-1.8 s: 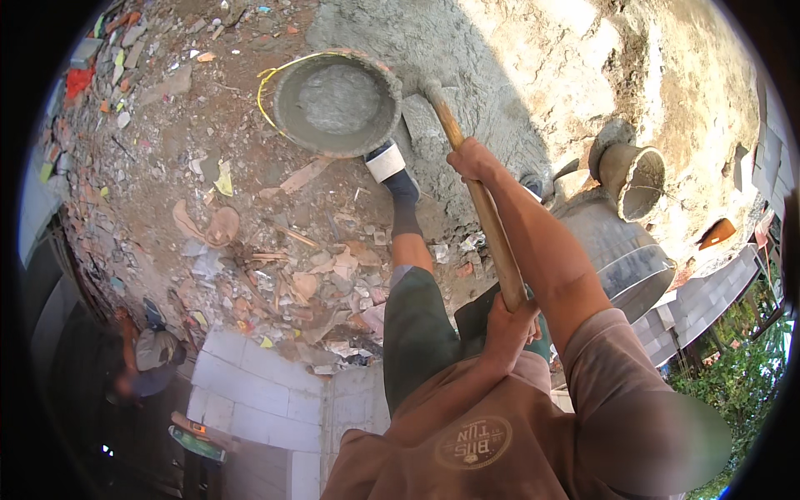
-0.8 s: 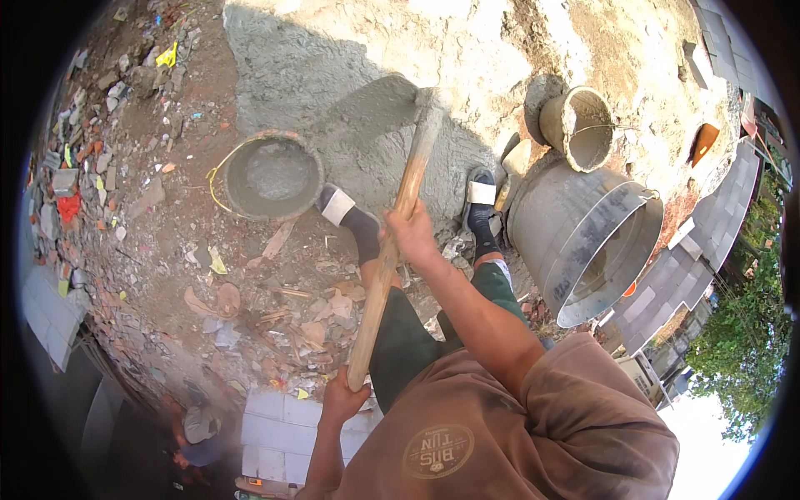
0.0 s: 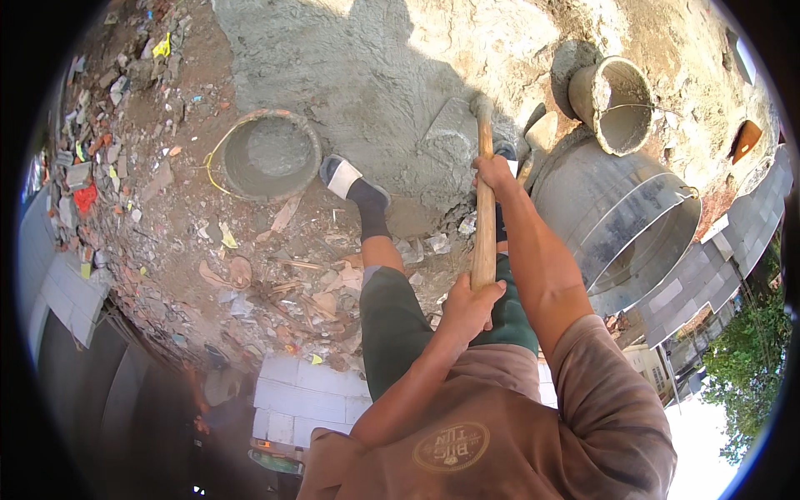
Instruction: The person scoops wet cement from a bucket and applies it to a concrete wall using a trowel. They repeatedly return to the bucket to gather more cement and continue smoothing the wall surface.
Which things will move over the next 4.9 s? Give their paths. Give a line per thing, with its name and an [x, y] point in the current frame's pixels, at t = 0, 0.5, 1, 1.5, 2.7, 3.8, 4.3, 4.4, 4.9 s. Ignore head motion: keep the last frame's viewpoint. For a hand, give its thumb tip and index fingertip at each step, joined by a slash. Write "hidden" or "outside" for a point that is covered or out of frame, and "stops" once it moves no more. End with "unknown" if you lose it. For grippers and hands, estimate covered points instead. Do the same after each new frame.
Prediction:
hoe with long wooden handle: [485, 181] [442, 207] [344, 196] [422, 128] [438, 131] [273, 25] [290, 70] [288, 81] [381, 142]
left hand: [504, 283]/[491, 285] [400, 409]/[390, 364] [316, 392]/[307, 378] [346, 306]/[331, 290] [412, 280]/[390, 256] [242, 151]/[250, 143] [285, 191]/[290, 186] [288, 201]/[293, 195] [272, 378]/[268, 339]
right hand: [475, 161]/[478, 167] [415, 181]/[421, 183] [287, 269]/[299, 255] [366, 163]/[383, 157] [413, 138]/[420, 137] [223, 62]/[233, 51] [250, 101]/[263, 77] [254, 112]/[267, 87] [309, 103]/[318, 108]

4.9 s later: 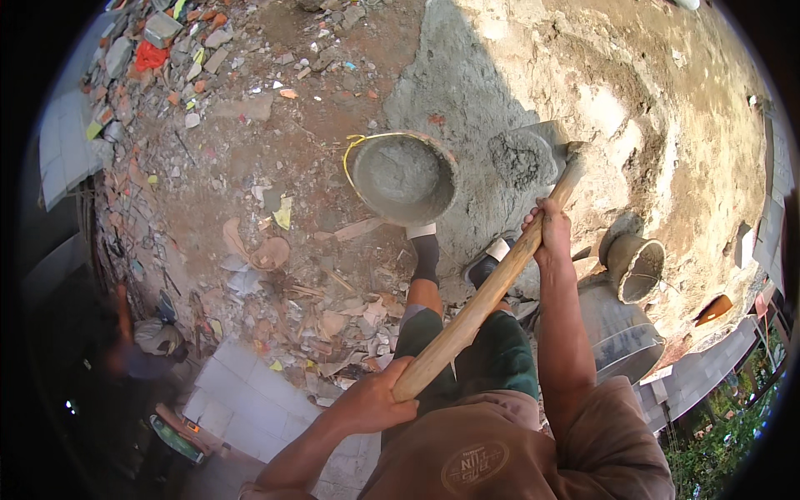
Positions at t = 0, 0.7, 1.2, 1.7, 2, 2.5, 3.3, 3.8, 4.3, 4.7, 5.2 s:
hoe with long wooden handle: [530, 240] [547, 217] [584, 128] [587, 108] hidden hidden [602, 150] stops
cement bucket with yellow handle: [402, 177] [402, 177] [402, 177] [402, 177] [402, 177] [409, 179] [521, 256] [525, 255] [528, 255] [528, 255] [533, 261]
trowel with wooden handle: [567, 278] [567, 278] [561, 273] [548, 274] [521, 275] [419, 208] [528, 287] [531, 286] [534, 285] [534, 285] [554, 285]
small yellow plastic bowl: hidden hidden hidden hidden hidden hidden [589, 361] [570, 341] [574, 367] [589, 382] [591, 358]
left hand: [416, 400]/[411, 361] [482, 296]/[485, 260] [640, 176]/[629, 127] [678, 189]/[666, 154] [357, 147]/[311, 158] [408, 198]/[393, 206] [530, 276]/[513, 283] [600, 375]/[605, 349] [591, 367]/[596, 350] [599, 345]/[594, 345] [579, 304]/[561, 307]
right hand: [541, 198]/[540, 204] [584, 196]/[576, 198] [547, 294]/[554, 297] [536, 299]/[535, 301] [522, 321]/[527, 314] [471, 337]/[482, 320] [576, 384]/[576, 385] [563, 342]/[555, 343] [569, 379]/[571, 375] [586, 399]/[593, 392] [588, 378]/[592, 371]

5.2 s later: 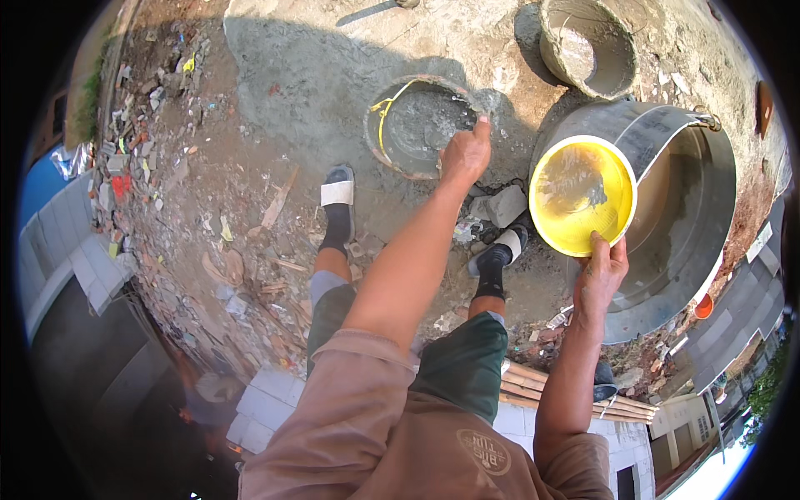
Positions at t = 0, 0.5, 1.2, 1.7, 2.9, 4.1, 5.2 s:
trowel with wooden handle: [455, 131] [445, 148] [422, 129] [438, 152] [438, 110] [410, 122] [428, 97]
small yellow plastic bowl: [582, 196] [662, 245] hidden hidden hidden hidden hidden
left hand: [481, 120]/[476, 147] [406, 157]/[383, 166] [389, 152]/[385, 154] [393, 149]/[397, 149] [393, 149]/[395, 147] [388, 148]/[394, 157] [388, 154]/[394, 161]
right hand: [598, 235]/[600, 217] [660, 273]/[663, 266] [452, 156]/[469, 153] [461, 186]/[471, 176] [473, 135]/[470, 120] [470, 146]/[447, 128] [462, 150]/[462, 120]

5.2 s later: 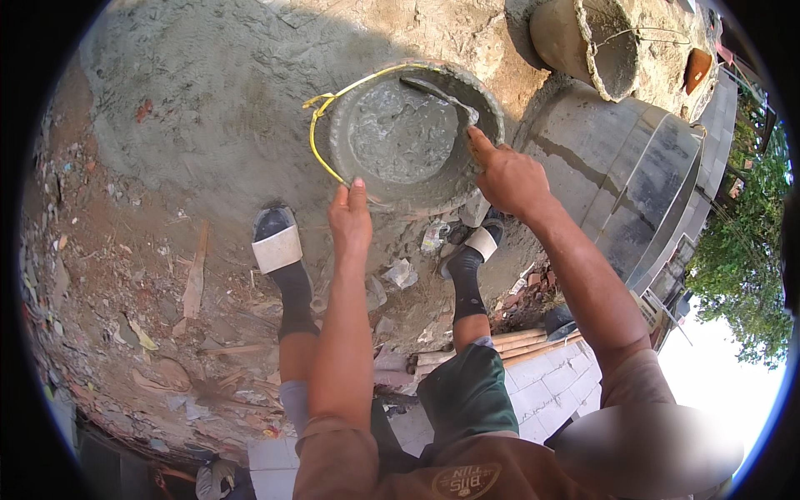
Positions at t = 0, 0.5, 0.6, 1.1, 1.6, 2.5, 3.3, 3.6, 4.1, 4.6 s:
cement bucket with yellow handle: [416, 137] [416, 137] [416, 137] [431, 143] [476, 156] [719, 422] [697, 283] [697, 274] [688, 255] [690, 235]
trowel with wooden handle: [448, 100] [469, 115] [457, 135] [461, 179] [534, 246] [547, 395] [552, 402] [560, 398] [620, 359] [648, 325]
left hand: [359, 183]/[362, 190] [355, 180]/[361, 189] [362, 174]/[368, 180] [346, 171]/[332, 164] [386, 153]/[393, 177] unknown
right hand: [490, 175]/[478, 129] [504, 184]/[495, 142] [471, 198]/[468, 162] [479, 248]/[491, 232] [524, 312]/[532, 294] [535, 407]/[532, 409] [549, 401]/[545, 404] [566, 374]/[561, 377] [617, 352]/[612, 357] [647, 319]/[643, 321]

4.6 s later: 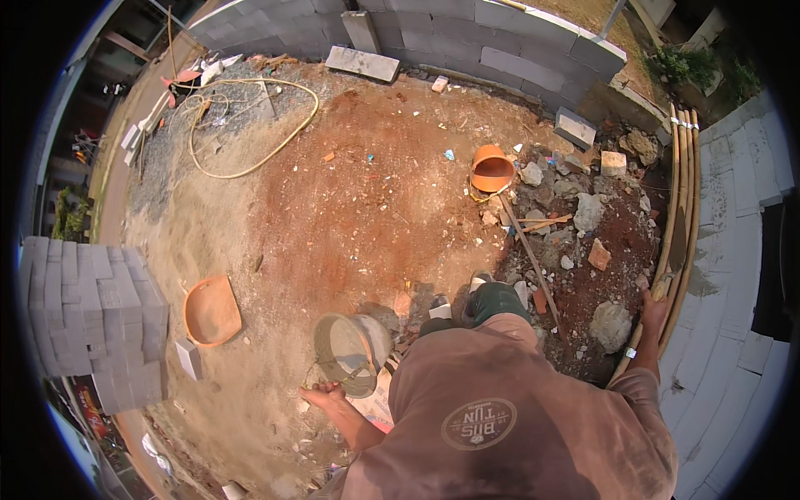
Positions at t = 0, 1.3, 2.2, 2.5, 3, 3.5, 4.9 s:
cement bucket with yellow handle: [351, 352] [347, 79] outside stops
trowel with wooden handle: [674, 256] [427, 25] outside outside outside outside [347, 1]
left hand: [295, 387]/[315, 386] [311, 83]/[324, 89] outside/[333, 2] [309, 2]/[328, 4] [317, 30]/[329, 34] [314, 5]/[321, 10] outside/[334, 0]
right hand: [645, 288]/[650, 292] [444, 34]/[448, 34] outside/[339, 3] outside outside outside outside

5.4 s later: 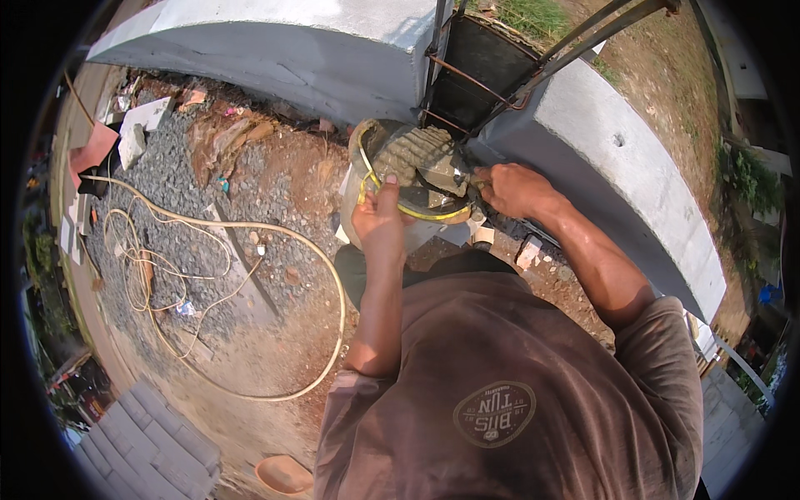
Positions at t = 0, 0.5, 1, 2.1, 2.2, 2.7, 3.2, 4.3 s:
trowel with wooden handle: [448, 182] [436, 179] [450, 166] [434, 195] [430, 196] [457, 167] [440, 193] [445, 192]
right hand: [488, 193]/[489, 185] [484, 195]/[476, 173] [486, 185]/[485, 167] [471, 192]/[458, 181] [457, 196]/[446, 188] [491, 188]/[489, 169] [458, 199]/[451, 194] [461, 196]/[463, 193]

